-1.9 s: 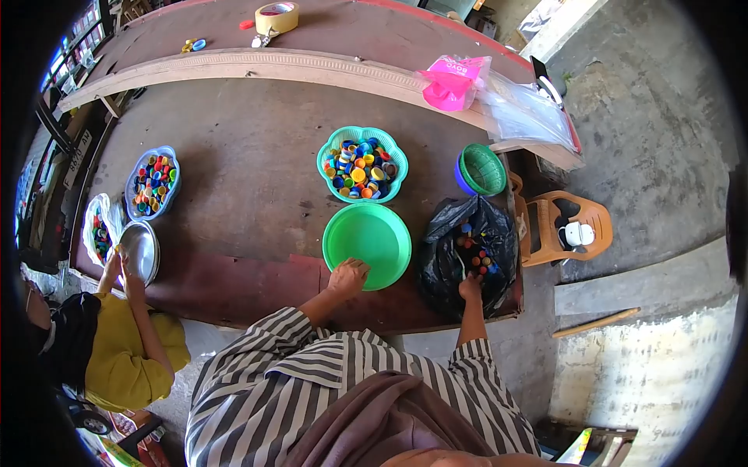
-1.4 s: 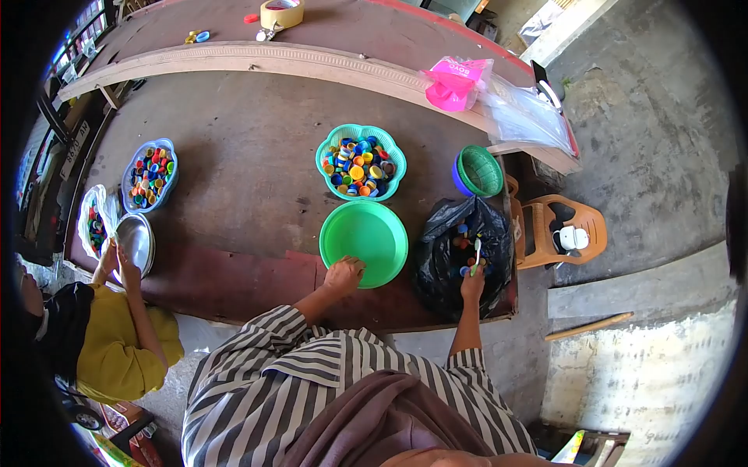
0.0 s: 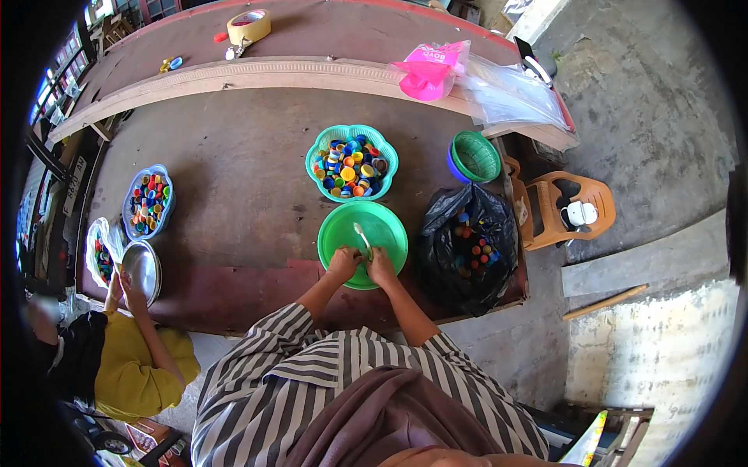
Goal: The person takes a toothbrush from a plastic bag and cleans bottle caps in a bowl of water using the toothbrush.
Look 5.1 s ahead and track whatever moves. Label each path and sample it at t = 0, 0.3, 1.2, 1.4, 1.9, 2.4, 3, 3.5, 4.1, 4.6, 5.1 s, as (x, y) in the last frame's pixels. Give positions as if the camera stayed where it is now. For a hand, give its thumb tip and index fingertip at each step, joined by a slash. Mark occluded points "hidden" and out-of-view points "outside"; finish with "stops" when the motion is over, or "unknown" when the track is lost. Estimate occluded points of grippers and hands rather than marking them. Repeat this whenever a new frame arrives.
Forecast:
white and green toothbrush: (365, 239) (371, 237) (369, 237) (368, 238) (379, 236) (371, 241) (368, 249) (370, 256) (373, 264) stops
green bottle cap: hidden hidden hidden hidden hidden (365, 260) (353, 246) (352, 246) (358, 256) stops
left hand: (361, 263)/(357, 257) (354, 258)/(353, 251) (358, 262)/(359, 253) (357, 265)/(359, 251) (363, 272)/(363, 261) (367, 267)/(361, 257) (362, 251)/(360, 248) (351, 243)/(356, 243) (358, 249)/(361, 253) stops
right hand: (365, 259)/(370, 249) (366, 257)/(371, 247) (363, 253)/(374, 251) (363, 254)/(374, 252) (372, 254)/(377, 245) (371, 260)/(375, 251) (376, 266)/(376, 251) (382, 274)/(382, 258) (380, 283)/(381, 266) stops

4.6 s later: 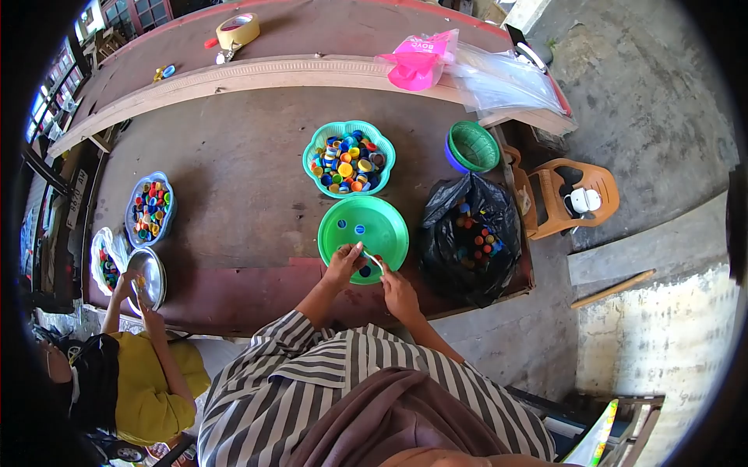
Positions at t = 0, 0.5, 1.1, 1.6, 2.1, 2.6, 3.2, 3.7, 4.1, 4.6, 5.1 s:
white and green toothbrush: (373, 259) (372, 260) (369, 258) (368, 257) (378, 248) (385, 244) (380, 242) (382, 245) (367, 253) (374, 244) (384, 244)
left hand: (359, 243)/(362, 250) (357, 245)/(362, 250) (364, 258)/(358, 244) (363, 261)/(357, 244) (362, 254)/(361, 241) stops
right hand: (383, 278)/(382, 261) (385, 277)/(386, 259) (383, 276)/(381, 262) (383, 274)/(379, 259) (392, 264)/(388, 249) (396, 260)/(392, 247) (395, 259)/(393, 245) (393, 262)/(390, 250) (386, 266)/(382, 253) (389, 262)/(387, 249) (394, 259)/(392, 246)

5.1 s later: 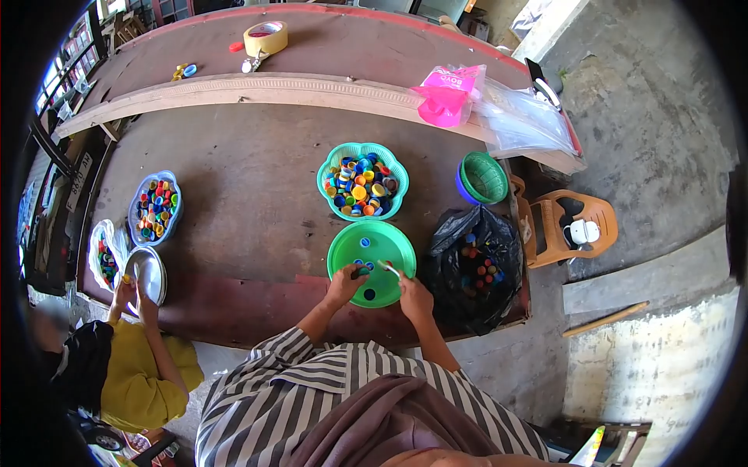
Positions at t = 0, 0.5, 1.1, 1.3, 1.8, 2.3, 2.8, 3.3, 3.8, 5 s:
white and green toothbrush: (393, 270) (377, 275) (381, 275) (382, 272) (395, 266) (382, 272) (372, 277) (383, 270) stops
right hand: (402, 286)/(400, 272) (392, 291)/(388, 278) (395, 290)/(392, 279) (397, 290)/(395, 278) (403, 285)/(403, 273) (394, 290)/(393, 278) (388, 294)/(385, 281) (393, 288)/(393, 273) (399, 289)/(398, 276) (393, 294)/(393, 279)

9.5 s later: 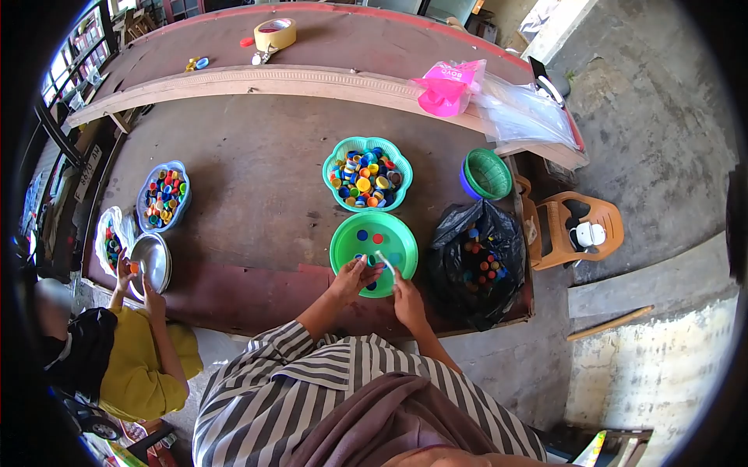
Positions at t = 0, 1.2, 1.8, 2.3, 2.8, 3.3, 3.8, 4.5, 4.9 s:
green bottle cap: (361, 259) (359, 258) (360, 197) hidden hidden hidden hidden hidden hidden
red bottle cap: (378, 238) (378, 238) (378, 238) (376, 245) (375, 260) (371, 268) (372, 266) (370, 260) (369, 257)
left hand: (362, 257)/(371, 262) (360, 259)/(370, 262) (372, 206)/(370, 193) (374, 251)/(377, 246) (374, 262)/(380, 256) (370, 264)/(373, 258) (371, 262)/(375, 257) (371, 266)/(372, 257) (363, 252)/(371, 254)

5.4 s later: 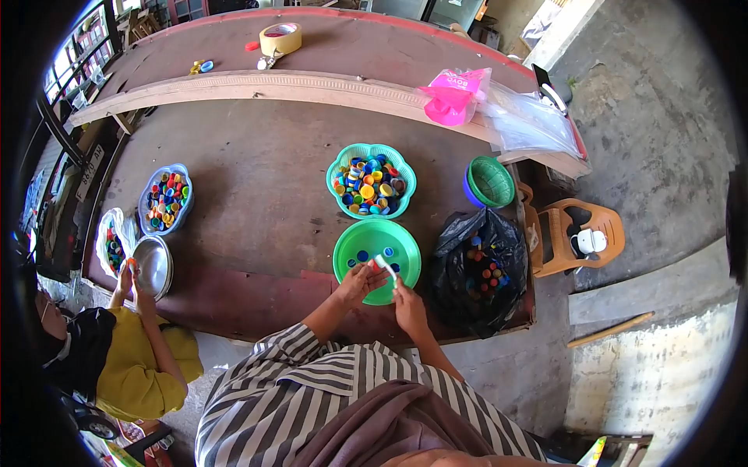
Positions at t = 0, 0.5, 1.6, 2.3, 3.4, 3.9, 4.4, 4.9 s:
left hand: (369, 260)/(378, 263) (369, 262)/(376, 266) (366, 263)/(375, 264) (376, 282)/(374, 269) (373, 280)/(373, 270) (371, 273)/(371, 263) (364, 262)/(369, 262) (367, 263)/(373, 265)

